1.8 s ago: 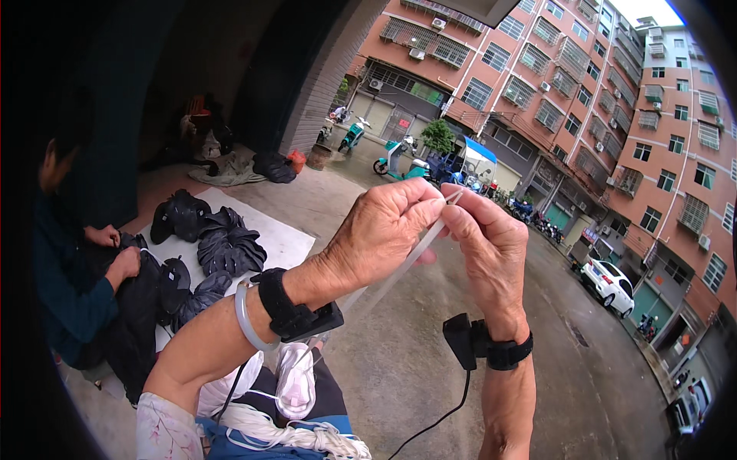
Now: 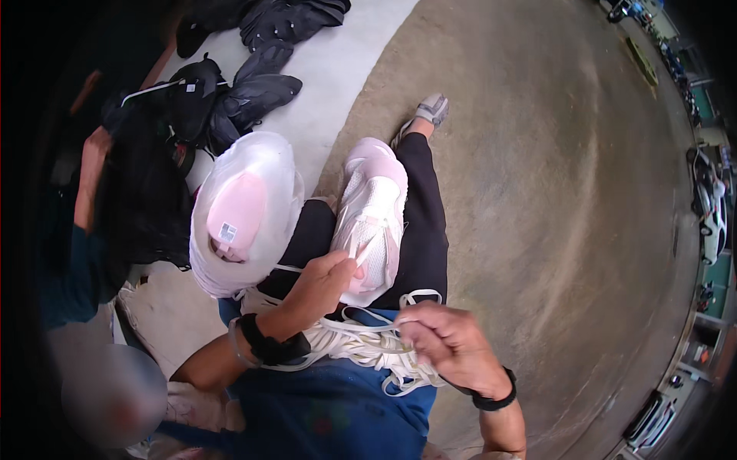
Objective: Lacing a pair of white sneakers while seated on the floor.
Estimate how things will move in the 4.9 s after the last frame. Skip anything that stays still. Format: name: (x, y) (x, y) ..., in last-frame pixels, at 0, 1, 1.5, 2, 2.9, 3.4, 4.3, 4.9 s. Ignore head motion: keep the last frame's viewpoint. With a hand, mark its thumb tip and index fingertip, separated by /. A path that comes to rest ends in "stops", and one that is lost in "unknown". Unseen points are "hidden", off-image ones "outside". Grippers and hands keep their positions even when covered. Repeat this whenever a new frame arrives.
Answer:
white flat shoelace: (352, 259) (385, 261) (351, 261) (355, 256) (372, 263) (351, 234) (358, 237) (398, 237)
left hand: (351, 264)/(359, 278) (391, 313)/(385, 295) (352, 277)/(352, 248) (367, 287)/(363, 282) (363, 302)/(365, 314) (152, 271)/(161, 293) (236, 252)/(249, 239) (331, 239)/(333, 235)
right hand: (406, 331)/(398, 323) (396, 308)/(393, 309) (369, 333)/(364, 333) (386, 297)/(373, 291) (369, 250)/(349, 257) (452, 244)/(444, 250) (412, 290)/(411, 278) (429, 293)/(424, 285)

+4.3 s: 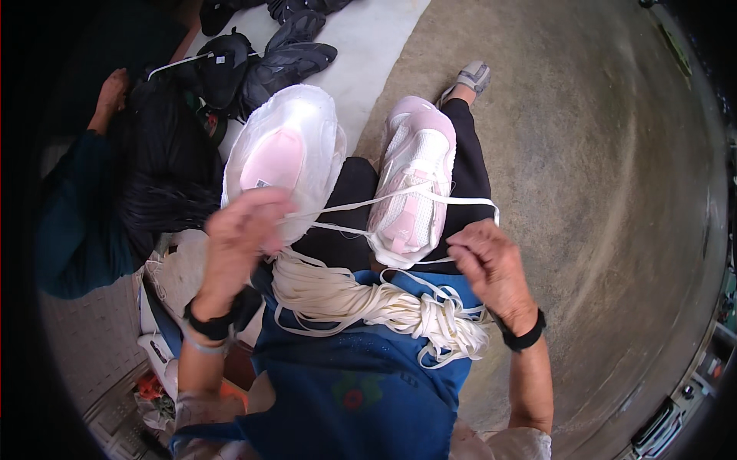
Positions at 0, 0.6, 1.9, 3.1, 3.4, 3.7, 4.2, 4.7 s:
white flat shoelace: (403, 192) (443, 197) (426, 197) (412, 179) stops
left hand: (268, 208)/(283, 195) (372, 196)/(374, 193) (373, 180)/(369, 180) (372, 165)/(365, 169) (368, 157)/(368, 160) (372, 194)/(371, 196) (371, 195)/(371, 196) (379, 185)/(377, 188)
right hand: (457, 253)/(457, 240) (473, 259)/(469, 250) (470, 257)/(468, 250) (483, 201)/(482, 195) (482, 204)/(480, 204) (465, 220)/(464, 212) (458, 201)/(459, 196) (456, 198)/(455, 193)

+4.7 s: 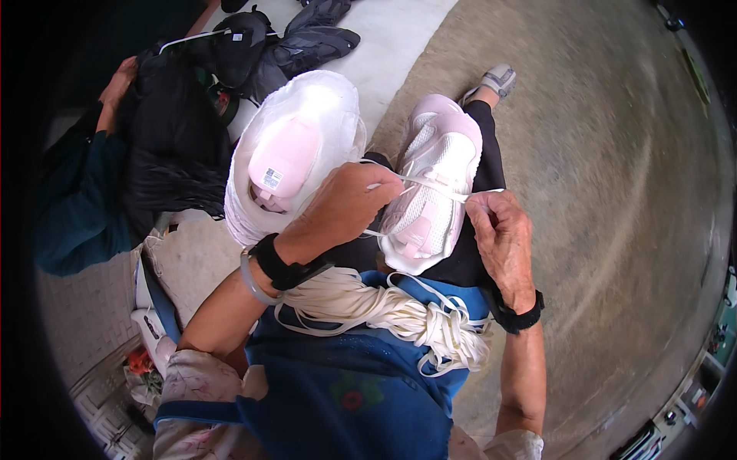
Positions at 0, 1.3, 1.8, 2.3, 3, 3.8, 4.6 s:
white flat shoelace: (432, 184) (441, 188) (444, 187) (453, 195) (407, 169) (434, 175) (405, 269)
white and pink sneaker upper: (431, 186) (433, 185) (435, 183) (434, 186) (424, 176) (426, 162) (425, 185)
left hand: (396, 188)/(394, 190) (416, 180)/(411, 170) (410, 213)/(411, 177) (409, 213)/(415, 174) (411, 208)/(413, 180) (419, 197)/(422, 170) (441, 209)/(456, 230)
right hand: (473, 209)/(473, 203) (467, 202)/(468, 201) (447, 220)/(470, 204) (464, 223)/(470, 197) (456, 213)/(456, 205) (426, 196)/(431, 186) (380, 411)/(374, 405)

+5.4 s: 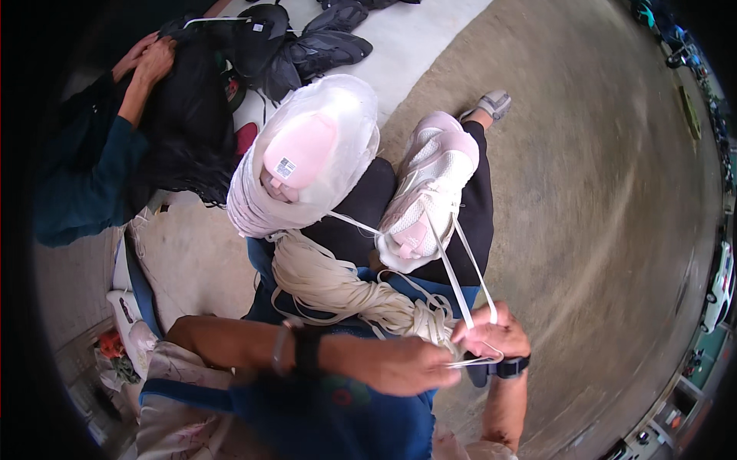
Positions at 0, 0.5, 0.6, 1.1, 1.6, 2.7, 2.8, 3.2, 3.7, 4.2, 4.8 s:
white flat shoelace: (453, 282) (453, 253) (453, 258) (400, 255) (428, 202) (435, 198) (434, 197) (435, 199) (436, 235) (439, 252) (416, 238)
left hand: (446, 383)/(435, 381) (423, 194)/(418, 184) (421, 191)/(415, 182) (440, 213)/(436, 233) (417, 217)/(423, 192) (415, 214)/(423, 198) (413, 212)/(422, 197) (409, 220)/(405, 214) (424, 278)/(414, 276) (419, 278)/(399, 277) (418, 327)/(406, 323)
right hand: (474, 331)/(455, 337) (433, 333)/(415, 339) (456, 341)/(436, 346) (361, 330)/(348, 315) (439, 241)/(434, 205) (443, 235)/(450, 206) (441, 232)/(447, 202) (447, 232)/(453, 209) (450, 229)/(456, 214) (455, 242)/(460, 227) (416, 249)/(404, 242)

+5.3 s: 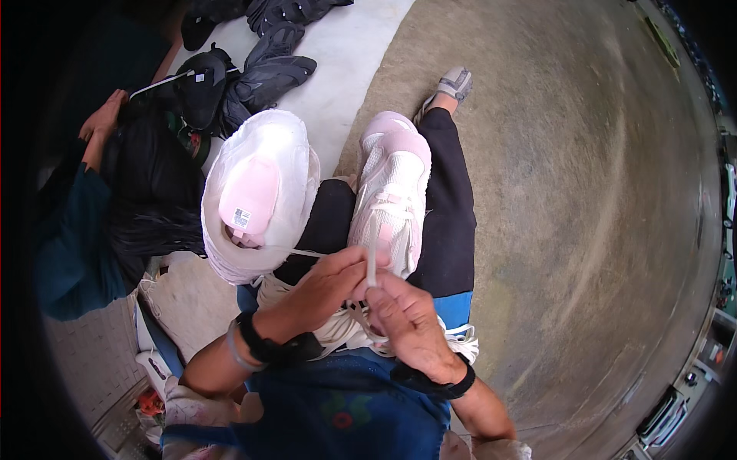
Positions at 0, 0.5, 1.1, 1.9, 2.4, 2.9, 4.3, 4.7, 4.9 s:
white flat shoelace: (372, 259) (393, 259) (390, 256) (378, 244) (354, 258) (352, 239) (392, 217) (384, 220) (393, 220)
left hand: (368, 265)/(387, 269) (391, 266)/(399, 264) (380, 252)/(401, 256) (365, 257)/(367, 259) (288, 260)/(297, 280) (81, 336)/(89, 348) (348, 221)/(341, 221) (331, 210)/(335, 202) (338, 222)/(341, 218)
right hand: (372, 293)/(356, 297) (397, 299)/(384, 304) (399, 306)/(393, 307) (383, 283)/(383, 233) (408, 278)/(409, 273) (597, 262)/(590, 266) (445, 229)/(446, 226) (460, 259)/(457, 247) (458, 254)/(457, 239)

